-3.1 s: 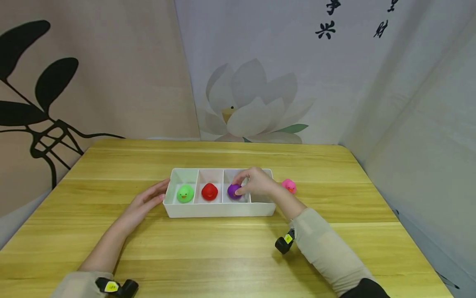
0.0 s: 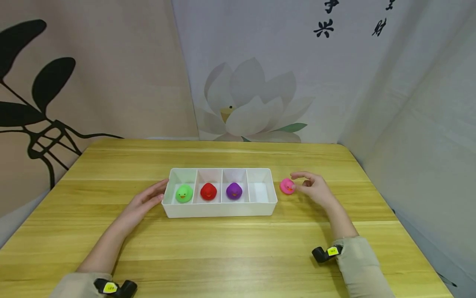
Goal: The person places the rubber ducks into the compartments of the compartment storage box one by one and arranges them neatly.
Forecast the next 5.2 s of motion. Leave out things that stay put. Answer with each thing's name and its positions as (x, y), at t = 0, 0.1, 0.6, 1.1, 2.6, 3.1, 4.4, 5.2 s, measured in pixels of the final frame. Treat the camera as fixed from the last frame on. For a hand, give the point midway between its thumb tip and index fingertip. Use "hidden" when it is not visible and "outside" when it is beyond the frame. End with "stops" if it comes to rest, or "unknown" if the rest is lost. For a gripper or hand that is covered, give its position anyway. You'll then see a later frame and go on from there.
pink rubber duck: (287, 186) (287, 186) (287, 186) (287, 186) (289, 177) (285, 176) (260, 188) (258, 193)
right hand: (287, 181) (287, 182) (284, 184) (284, 184) (287, 176) (283, 174) (256, 186) (253, 190)

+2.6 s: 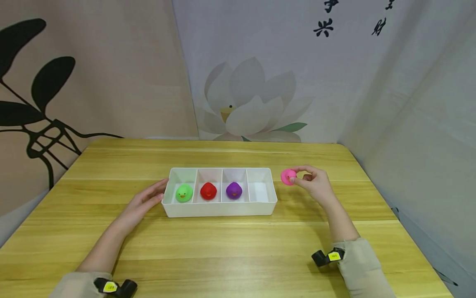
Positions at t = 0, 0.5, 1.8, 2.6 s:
pink rubber duck: (289, 176) (285, 176) (260, 187) (258, 192)
right hand: (287, 175) (283, 174) (256, 185) (252, 190)

